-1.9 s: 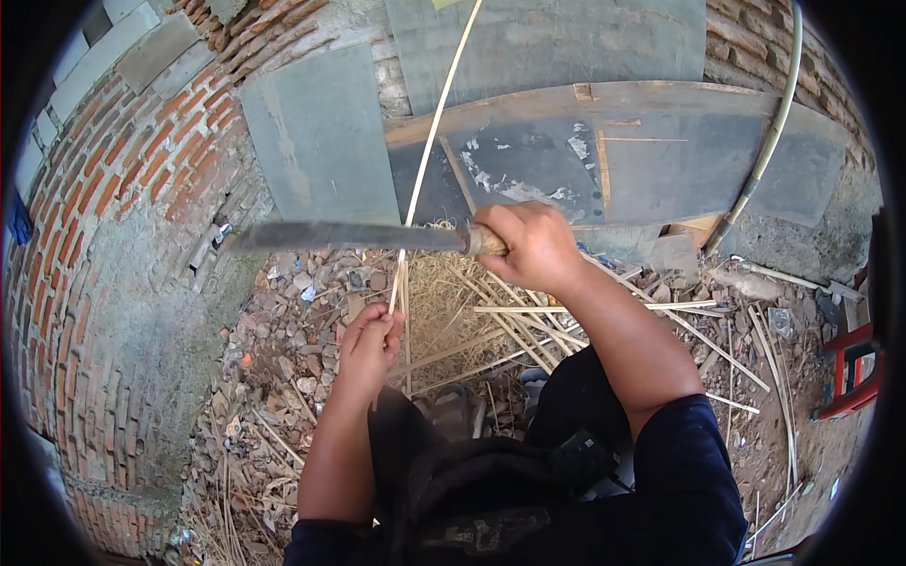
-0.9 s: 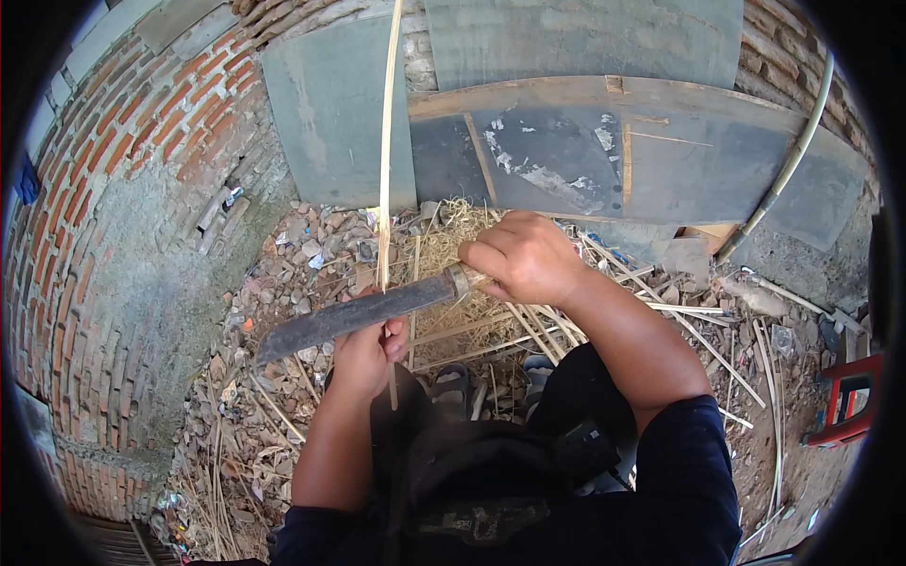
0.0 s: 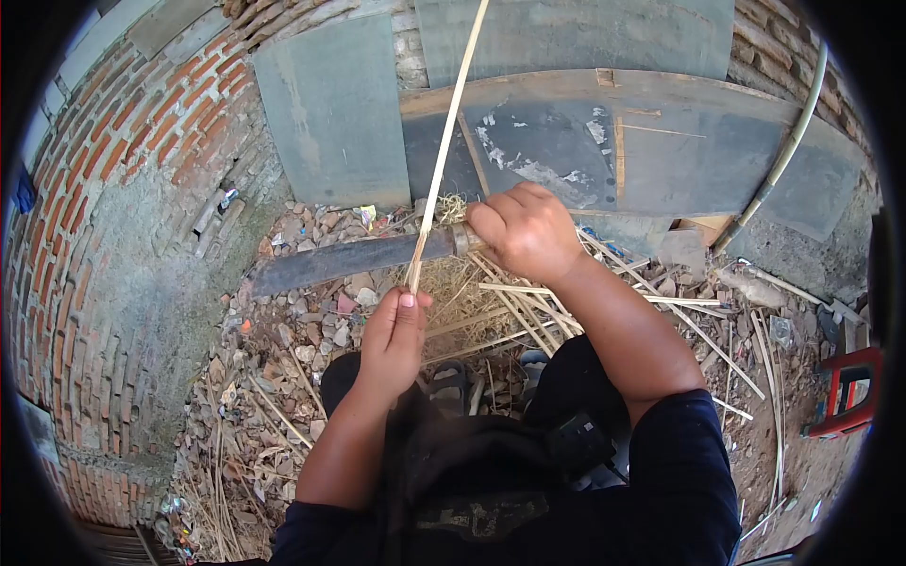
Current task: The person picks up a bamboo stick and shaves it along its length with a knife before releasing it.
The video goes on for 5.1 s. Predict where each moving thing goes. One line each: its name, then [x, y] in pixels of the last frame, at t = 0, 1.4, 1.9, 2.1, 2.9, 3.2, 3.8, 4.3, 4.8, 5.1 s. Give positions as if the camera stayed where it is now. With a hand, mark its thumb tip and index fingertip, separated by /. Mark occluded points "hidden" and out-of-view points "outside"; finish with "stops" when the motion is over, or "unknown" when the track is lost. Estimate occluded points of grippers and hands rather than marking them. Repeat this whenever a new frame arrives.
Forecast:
machete with wooden handle: [375, 253] [383, 259] [370, 269] [365, 272] [359, 316] [376, 253] [376, 262] [375, 255] [356, 303] [377, 246]
long thin bamboo strip: [436, 181] [418, 191] [418, 196] [411, 196] [404, 196] [411, 211] [419, 218] [416, 218] [396, 221] [394, 229]
left hand: [408, 296]/[429, 305] [379, 345]/[394, 349] [375, 361]/[385, 362] [373, 360]/[383, 360] [369, 365]/[384, 371] [354, 387]/[364, 390] [361, 389]/[369, 389] [354, 398]/[362, 397] [352, 400]/[363, 402] [345, 409]/[352, 411]
right hand: [487, 235]/[482, 216] [493, 224]/[493, 216] [477, 232]/[477, 226] [476, 237]/[474, 231] [460, 257]/[456, 252] [481, 226]/[477, 210] [482, 253]/[483, 230] [474, 243]/[478, 231] [457, 264]/[457, 256] [483, 242]/[482, 225]

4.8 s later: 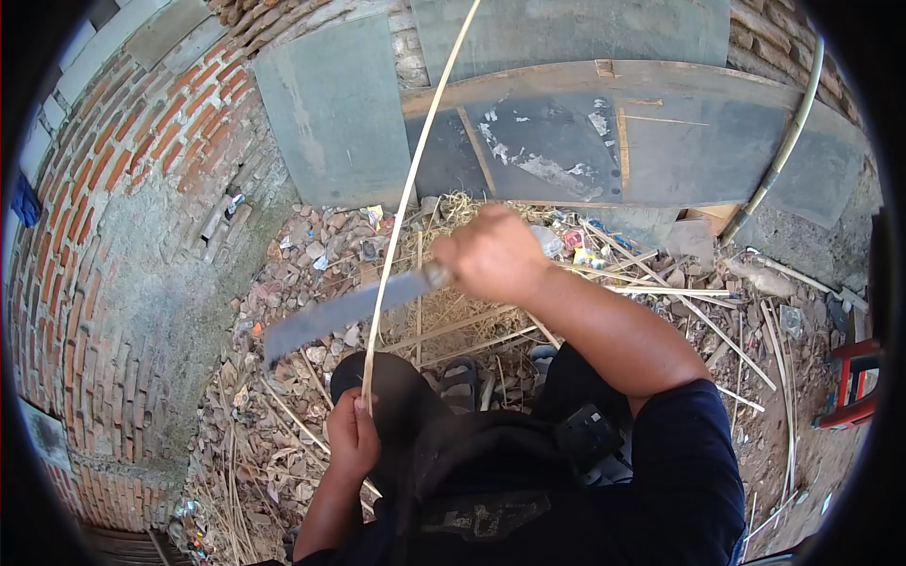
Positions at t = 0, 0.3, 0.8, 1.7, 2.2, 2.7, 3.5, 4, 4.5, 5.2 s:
machete with wooden handle: [361, 303] [381, 245] [398, 220] [396, 216] [384, 236] [373, 250] [369, 295] [362, 299] [390, 217] [412, 191]
long thin bamboo strip: [399, 219] [398, 228] [416, 232] [418, 242] [408, 254] [394, 266] [396, 269] [387, 271] [405, 267] [431, 249]
left hand: [360, 399]/[371, 401] [353, 408]/[361, 410] [344, 425]/[351, 427] [330, 449]/[345, 452] [352, 403]/[376, 414] [349, 401]/[368, 417] [352, 402]/[366, 419] [351, 407]/[364, 423] [348, 426]/[356, 439] [338, 453]/[349, 466]
right hand: [460, 260]/[461, 252] [486, 238]/[485, 221] [504, 215]/[505, 202] [501, 220]/[504, 206] [491, 231]/[495, 215] [482, 241]/[483, 228] [468, 260]/[467, 248] [454, 271]/[458, 263] [488, 225]/[491, 214] [507, 205]/[513, 194]

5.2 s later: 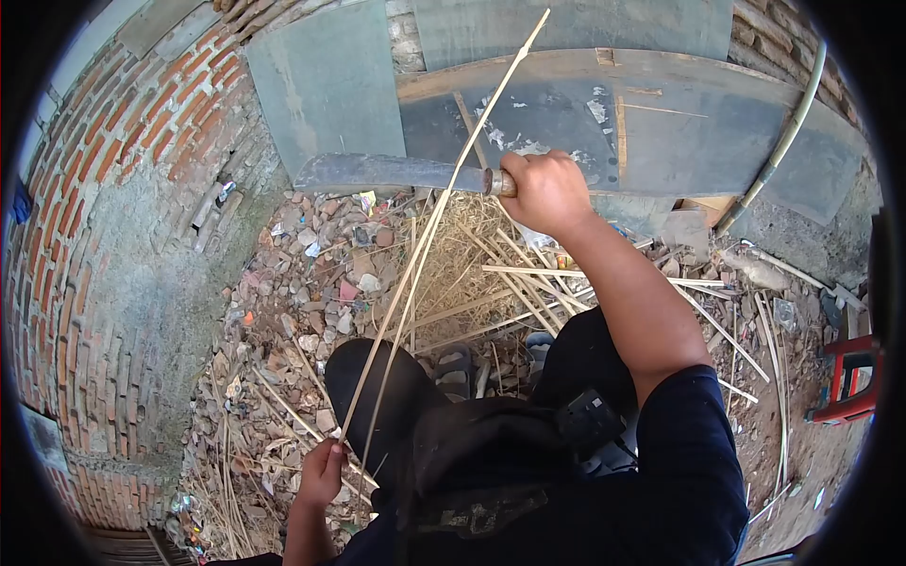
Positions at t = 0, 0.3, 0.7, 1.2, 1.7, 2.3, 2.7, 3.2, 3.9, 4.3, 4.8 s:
machete with wooden handle: [411, 173] [382, 206] [378, 219] [372, 247] [361, 296] [391, 189] [376, 255] [398, 166] [421, 193] [404, 163] [391, 219]
long thin bamboo strip: [428, 233] [416, 244] [416, 242] [416, 257] [387, 264] [395, 274] [392, 272] [387, 277] [397, 291] [388, 282] [396, 279]
left hand: [335, 444]/[346, 457] [335, 403]/[339, 403] [379, 383]/[398, 396] [358, 398]/[365, 414] [356, 408]/[369, 426] [349, 431]/[357, 450] [343, 433]/[349, 451] [345, 444]/[355, 458] [343, 451]/[349, 468] stops
right hand: [508, 188]/[515, 177] [490, 205]/[493, 192] [487, 217]/[489, 200] [474, 227]/[477, 216] [453, 257]/[458, 246] [488, 210]/[493, 196] [473, 232]/[475, 222] [491, 201]/[494, 183] [510, 200]/[511, 187] [484, 212]/[487, 199] [488, 210]/[489, 200]

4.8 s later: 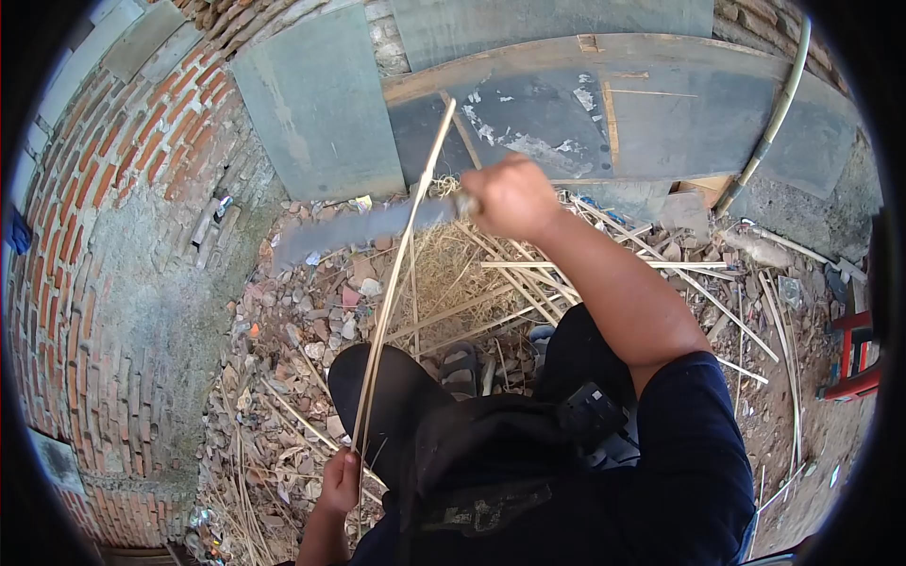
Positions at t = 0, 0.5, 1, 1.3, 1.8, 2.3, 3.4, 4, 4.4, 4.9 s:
machete with wooden handle: [379, 224] [397, 161] [402, 180] [383, 263] [412, 151] [380, 266] [476, 116] [488, 117] [509, 120] [501, 125]
long thin bamboo strip: [392, 283] [407, 282] [401, 275] [386, 273] [400, 288] [400, 277] [394, 298] [292, 305] [308, 378] [272, 346]
left hand: [349, 454]/[357, 469] [360, 451]/[367, 469] [353, 438]/[362, 458] [347, 437]/[354, 454] [350, 447]/[356, 463] [349, 441]/[350, 457] [378, 457]/[361, 456] [310, 449]/[310, 463] [329, 467]/[315, 473] [302, 433]/[305, 441]
right hand: [475, 207]/[477, 198] [491, 185]/[492, 169] [500, 187]/[501, 174] [476, 218]/[476, 209] [495, 190]/[499, 178] [470, 221]/[469, 218] [536, 168]/[540, 154] [541, 168]/[547, 159] [550, 168]/[557, 162] [547, 175]/[556, 166]

